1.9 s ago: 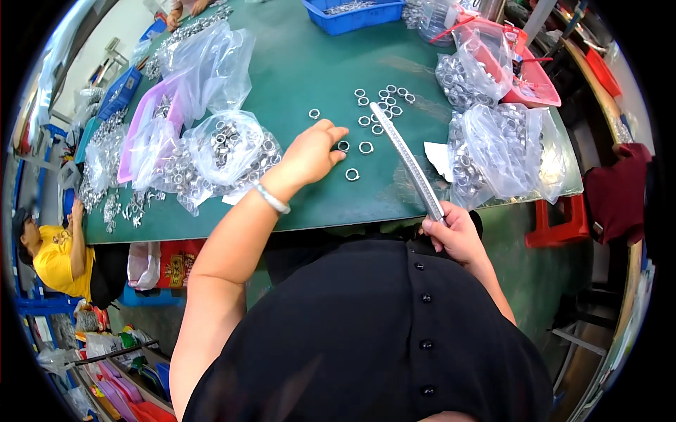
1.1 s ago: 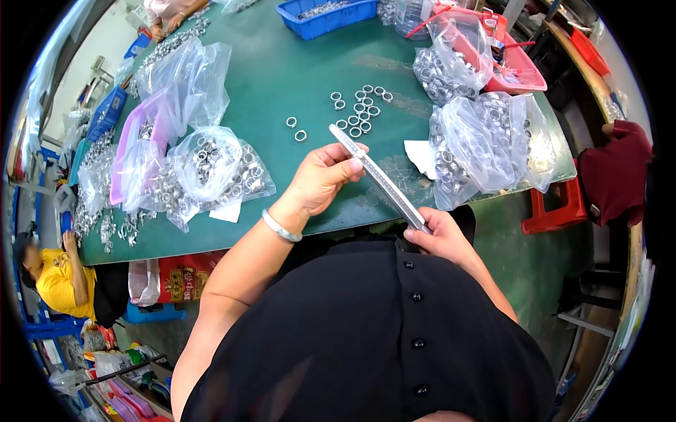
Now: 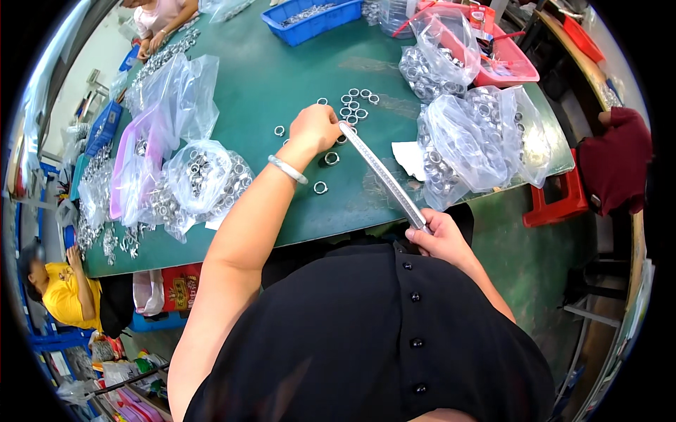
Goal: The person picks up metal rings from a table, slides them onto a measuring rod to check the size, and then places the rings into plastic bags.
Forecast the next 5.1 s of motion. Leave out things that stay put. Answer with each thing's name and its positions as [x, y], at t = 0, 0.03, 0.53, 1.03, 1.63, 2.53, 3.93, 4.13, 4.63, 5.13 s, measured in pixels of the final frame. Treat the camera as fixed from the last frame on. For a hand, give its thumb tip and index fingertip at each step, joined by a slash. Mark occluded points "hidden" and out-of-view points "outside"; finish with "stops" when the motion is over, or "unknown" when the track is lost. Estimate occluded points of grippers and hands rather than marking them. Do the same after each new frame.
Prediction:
metal ring sizing rod: [387, 177] [386, 177] [390, 176] [386, 177] [378, 183] [370, 183] [349, 155] [364, 134] [382, 124] [376, 129]
silver ring: hidden hidden hidden [331, 119] [331, 141] [347, 165] hidden hidden hidden hidden
left hand: [345, 125]/[333, 126] [341, 123]/[331, 125] [350, 131]/[339, 128] [325, 115]/[330, 116] [326, 144]/[338, 127] [343, 172]/[348, 131] [190, 163]/[183, 147] [169, 165]/[164, 153] [133, 176]/[131, 172] [271, 142]/[278, 121]
right hand: [407, 233]/[417, 235] [407, 233]/[417, 235] [409, 231]/[417, 234] [407, 233]/[416, 235] [403, 235]/[413, 237] [394, 237]/[403, 235] [376, 218]/[384, 217] [381, 197]/[384, 195] [388, 189]/[388, 186] [385, 195]/[386, 193]

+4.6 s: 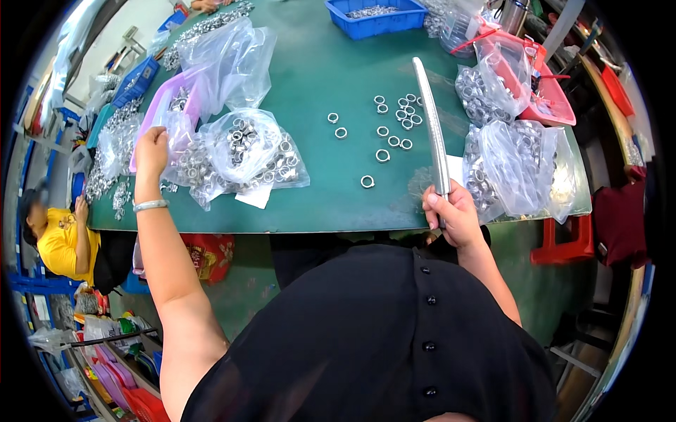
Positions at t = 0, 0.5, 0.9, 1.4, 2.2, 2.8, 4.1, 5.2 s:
metal ring sizing rod: [436, 134] [429, 137] [409, 143] [394, 152] [391, 155] [416, 138] [398, 150] [402, 141]
silver ring: [333, 117] [333, 117] [353, 89] [363, 93] [333, 77] hidden hidden hidden
silver ring: [382, 109] [382, 109] [382, 109] [382, 109] [382, 109] [381, 99] [349, 89] [374, 71]
left hand: [162, 133]/[161, 128] [318, 127]/[330, 107] [344, 86]/[356, 82] [355, 99]/[361, 81] [326, 76]/[335, 66] [377, 100]/[379, 95] [339, 68]/[350, 68] [362, 77]/[377, 65]
right hand: [430, 196]/[430, 194] [426, 202]/[427, 199] [418, 207]/[422, 208] [412, 210]/[420, 213] [411, 212]/[418, 213] [422, 202]/[424, 203] [413, 209]/[420, 211] [416, 204]/[423, 207]

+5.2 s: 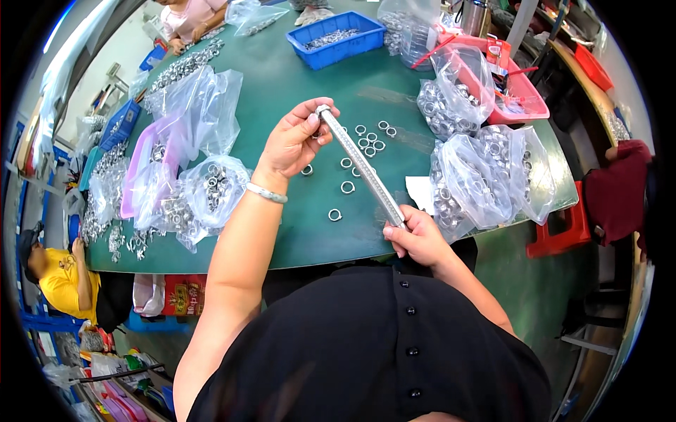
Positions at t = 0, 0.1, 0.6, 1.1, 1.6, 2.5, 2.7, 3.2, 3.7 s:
metal ring sizing rod: [365, 170] [368, 173] [369, 174] [366, 176] [368, 170] [388, 163] [384, 166] [383, 168] [399, 156]
silver ring: [323, 110] [326, 115] [349, 151] [345, 153] [203, 162] hidden hidden hidden hidden
left hand: [316, 115]/[330, 100] [317, 119]/[331, 104] [343, 151]/[350, 123] [339, 151]/[343, 124] [212, 161]/[206, 144] [252, 146]/[250, 134] [352, 143]/[354, 126] [360, 161]/[363, 152] [329, 134]/[344, 129]
right hand: [385, 230]/[392, 232] [385, 230]/[392, 232] [386, 230]/[393, 232] [384, 232]/[391, 232] [387, 230]/[393, 229] [393, 225]/[396, 223] [392, 227]/[395, 228] [392, 230]/[395, 229] [400, 223]/[401, 222]

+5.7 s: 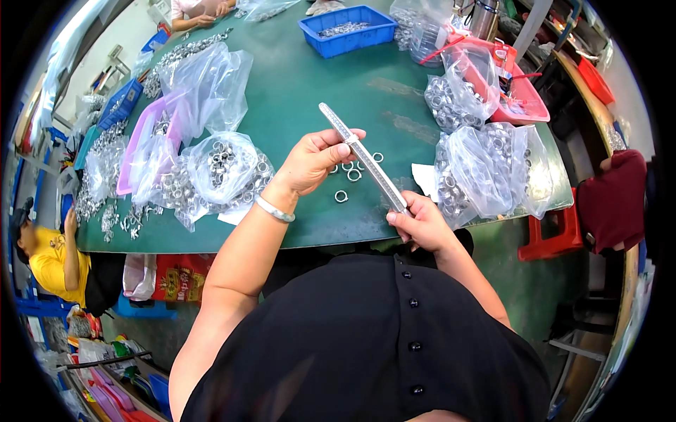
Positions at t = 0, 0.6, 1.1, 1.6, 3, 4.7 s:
metal ring sizing rod: hidden [367, 166] [386, 155] [375, 159] [367, 164] [376, 160]
silver ring: [352, 139] [291, 106] hidden hidden hidden hidden
silver ring: hidden [333, 149] [337, 148] [315, 106] [298, 127] [355, 129]
left hand: [347, 145]/[360, 135] [295, 112]/[305, 103] [335, 153]/[332, 141] [312, 103]/[318, 105] [296, 107]/[309, 106] [348, 134]/[360, 125]

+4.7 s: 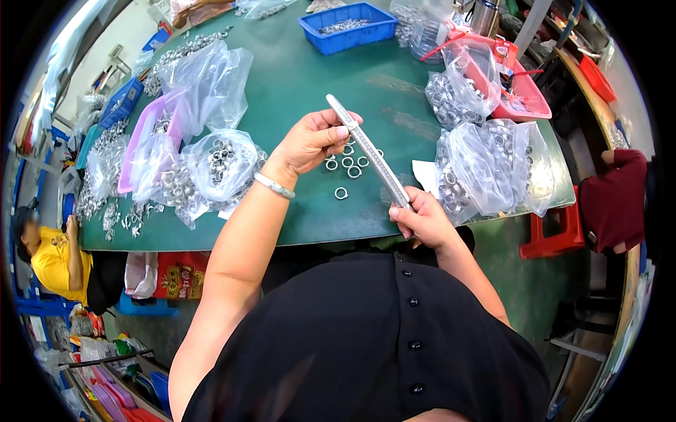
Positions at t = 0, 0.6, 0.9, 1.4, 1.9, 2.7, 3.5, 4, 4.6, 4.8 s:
silver ring: [341, 193] [341, 193] [341, 193] [341, 193] [341, 193] [346, 139] [243, 109] hidden hidden hidden
silver ring: [327, 154] [327, 154] [327, 154] [327, 154] [327, 154] [327, 154] [327, 154] [327, 154] [309, 115] [317, 110]
left hand: [346, 131]/[359, 121] [182, 116]/[181, 111] [134, 147]/[127, 147] [215, 134]/[215, 133] [323, 192]/[326, 172] [339, 144]/[347, 134] [240, 114]/[241, 106] [301, 159]/[310, 141] [305, 118]/[312, 108] [315, 117]/[322, 104]

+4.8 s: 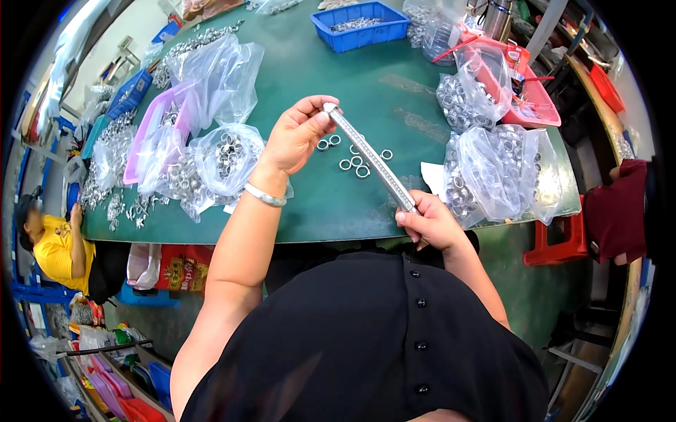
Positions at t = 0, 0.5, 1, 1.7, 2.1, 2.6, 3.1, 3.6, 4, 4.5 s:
silver ring: [330, 108] [364, 146] [363, 145] hidden hidden hidden hidden hidden hidden hidden
silver ring: [344, 165] hidden hidden [345, 164] [319, 114] [356, 138] [356, 140] [327, 116] hidden hidden
left hand: [326, 114]/[335, 102] [358, 155]/[369, 136] [360, 150]/[366, 140] [350, 173]/[339, 157] [314, 115]/[321, 105] [353, 144]/[351, 112] [356, 147]/[351, 112] [328, 124]/[323, 98] [224, 135]/[222, 122] [460, 127]/[479, 123]

